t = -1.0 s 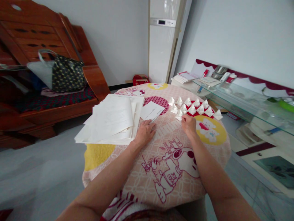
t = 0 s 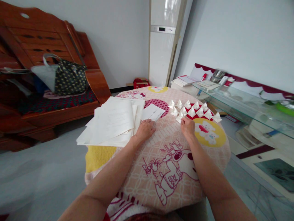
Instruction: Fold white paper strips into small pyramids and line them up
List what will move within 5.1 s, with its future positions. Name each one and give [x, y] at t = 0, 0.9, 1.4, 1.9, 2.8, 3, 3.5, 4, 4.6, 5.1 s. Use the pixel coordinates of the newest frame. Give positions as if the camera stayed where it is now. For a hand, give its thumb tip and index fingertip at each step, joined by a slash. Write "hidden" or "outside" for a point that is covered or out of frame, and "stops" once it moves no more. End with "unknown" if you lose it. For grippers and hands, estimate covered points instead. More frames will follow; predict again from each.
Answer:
white paper strip: [153, 113] [152, 112] [154, 114] [156, 118] [165, 128] [164, 127] [165, 129] [164, 131] [162, 132] [162, 132]
left hand: [153, 129]/[154, 124] [150, 125]/[151, 123] [147, 124]/[150, 124] [152, 129]/[154, 130] [148, 130]/[156, 123] [155, 135]/[162, 126] [157, 135]/[155, 139] [156, 133]/[150, 137] [152, 131]/[149, 120] [151, 133]/[150, 121]
right hand: [183, 121]/[180, 124] [170, 128]/[169, 132] [170, 129]/[169, 132] [171, 128]/[169, 130] [171, 131]/[167, 129] [171, 130]/[167, 129] [173, 135]/[173, 136] [173, 132]/[176, 136] [172, 132]/[174, 136] [172, 132]/[173, 136]

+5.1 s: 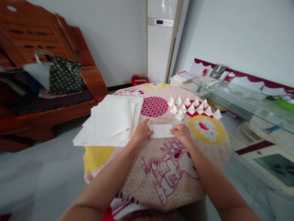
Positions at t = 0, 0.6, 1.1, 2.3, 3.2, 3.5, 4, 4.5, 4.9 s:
left hand: [150, 131]/[149, 119] [150, 132]/[149, 120] [150, 132]/[148, 120] [160, 134]/[164, 131] [160, 136]/[165, 132] [160, 136]/[165, 130] [160, 135]/[164, 131] [157, 137]/[164, 129] [148, 139]/[161, 131]
right hand: [172, 130]/[173, 134] [171, 130]/[173, 134] [171, 129]/[173, 133] [171, 130]/[174, 133] [165, 138]/[163, 138] [172, 138]/[170, 138] [169, 132]/[168, 134] [165, 137]/[165, 137] [166, 138]/[166, 137]

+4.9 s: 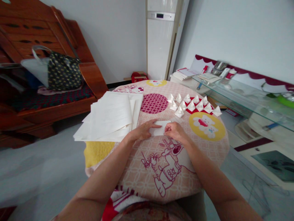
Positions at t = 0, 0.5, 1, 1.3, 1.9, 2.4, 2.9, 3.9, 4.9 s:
white paper strip: [160, 128] [161, 127] [162, 128] [161, 125] [160, 122] [160, 125] stops
left hand: [148, 135]/[161, 127] [153, 140]/[159, 133] [152, 135]/[160, 129] [156, 129]/[158, 131] [157, 124]/[160, 119] [158, 131]/[160, 134] [153, 124]/[152, 115] [153, 123]/[151, 114] [153, 123]/[155, 117]
right hand: [165, 134]/[165, 134] [167, 133]/[167, 134] [173, 127]/[172, 127] [162, 133]/[162, 131] [170, 123]/[164, 124] [166, 134]/[168, 136] [165, 127]/[165, 120] [165, 128]/[164, 125] [165, 127]/[164, 125]

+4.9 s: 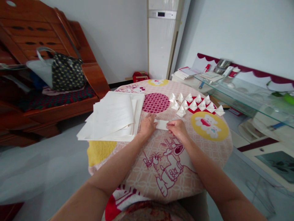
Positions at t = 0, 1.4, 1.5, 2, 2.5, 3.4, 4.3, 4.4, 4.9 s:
left hand: [155, 123]/[156, 116] [160, 128]/[164, 122] [160, 128]/[164, 123] [161, 128]/[163, 122] [153, 129]/[162, 123] [157, 126]/[163, 115] [155, 126]/[161, 127] [154, 127]/[161, 127] [154, 126]/[157, 131]
right hand: [167, 127]/[166, 125] [168, 130]/[165, 124] [169, 130]/[165, 123] [167, 129]/[165, 124] [167, 130]/[165, 124] [169, 125]/[166, 123] [172, 122]/[172, 121] [171, 123]/[172, 122] [171, 127]/[170, 123]

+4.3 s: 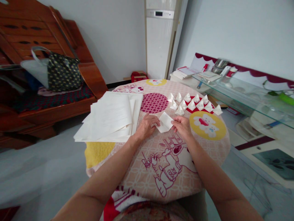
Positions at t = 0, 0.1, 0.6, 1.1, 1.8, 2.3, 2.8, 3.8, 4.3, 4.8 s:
white paper strip: [164, 122] [164, 122] [162, 126] [159, 127] [160, 125] stops
right hand: [171, 121]/[171, 121] [170, 123]/[171, 122] [169, 127]/[168, 123] [166, 131]/[161, 133] [165, 131]/[162, 131] [165, 133]/[160, 128] [165, 133]/[159, 126] stops

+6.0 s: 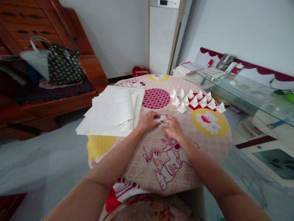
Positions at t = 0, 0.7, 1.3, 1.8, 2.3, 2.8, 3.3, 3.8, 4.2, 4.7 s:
left hand: [159, 123]/[160, 119] [149, 119]/[157, 116] [156, 123]/[158, 123] [155, 123]/[159, 123] [156, 124]/[159, 123] [160, 127]/[162, 127] [157, 131]/[162, 134] [156, 131]/[162, 134] [157, 130]/[164, 130] [157, 131]/[164, 130]
right hand: [162, 127]/[159, 123] [162, 127]/[160, 123] [164, 127]/[158, 129] [170, 129]/[162, 126] [172, 127]/[165, 127] [171, 125]/[168, 125] [165, 121]/[164, 124] stops

